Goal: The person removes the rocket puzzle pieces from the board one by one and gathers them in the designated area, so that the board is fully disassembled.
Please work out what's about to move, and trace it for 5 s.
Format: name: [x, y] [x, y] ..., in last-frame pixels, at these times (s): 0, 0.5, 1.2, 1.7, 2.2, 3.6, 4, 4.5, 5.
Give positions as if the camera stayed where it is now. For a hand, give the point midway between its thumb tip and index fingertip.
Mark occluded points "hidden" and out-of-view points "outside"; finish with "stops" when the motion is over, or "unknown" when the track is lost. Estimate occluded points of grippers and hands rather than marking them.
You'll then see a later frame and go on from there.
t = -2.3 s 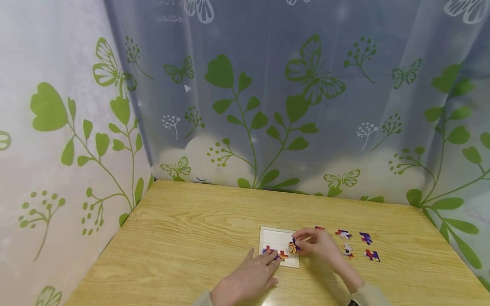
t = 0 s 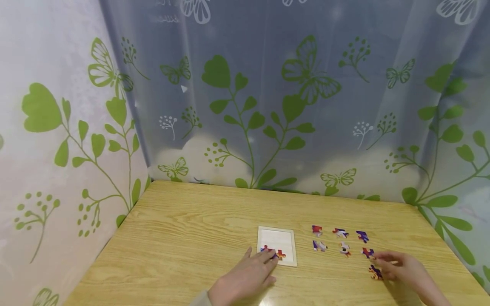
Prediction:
purple and red puzzle piece: [277, 254] [277, 254] [277, 254] [277, 254] [277, 254] [276, 253] [281, 244] [292, 239] [317, 243]
left hand: [275, 263] [276, 262] [267, 260] stops
right hand: [367, 252] [353, 236] [317, 229] [292, 230] [278, 237] [275, 246] [279, 237] [289, 232] [312, 235]

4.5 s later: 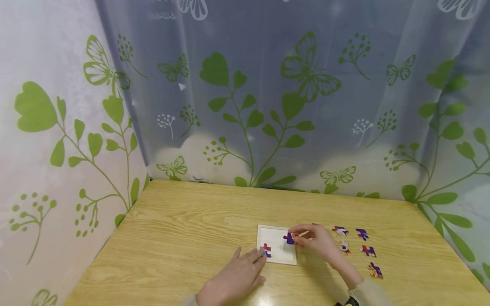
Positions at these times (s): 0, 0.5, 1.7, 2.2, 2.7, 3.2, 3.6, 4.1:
purple and red puzzle piece: [292, 238] [316, 241] [347, 268] stops
right hand: [289, 231] [312, 234] [343, 255] [336, 239] [317, 229] [296, 225] [278, 227] [267, 232]

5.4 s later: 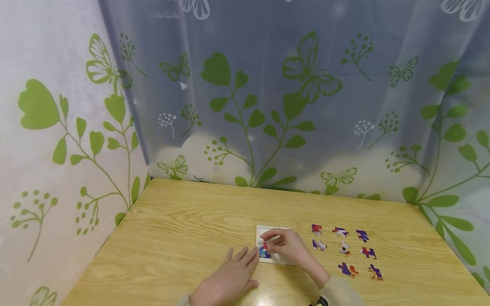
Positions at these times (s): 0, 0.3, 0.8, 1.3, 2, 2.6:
blue and red puzzle piece: [264, 251] [264, 250] [271, 240] [294, 239] [319, 259] hidden
right hand: [263, 238] [264, 239] [269, 230] [291, 229] [314, 248] unknown

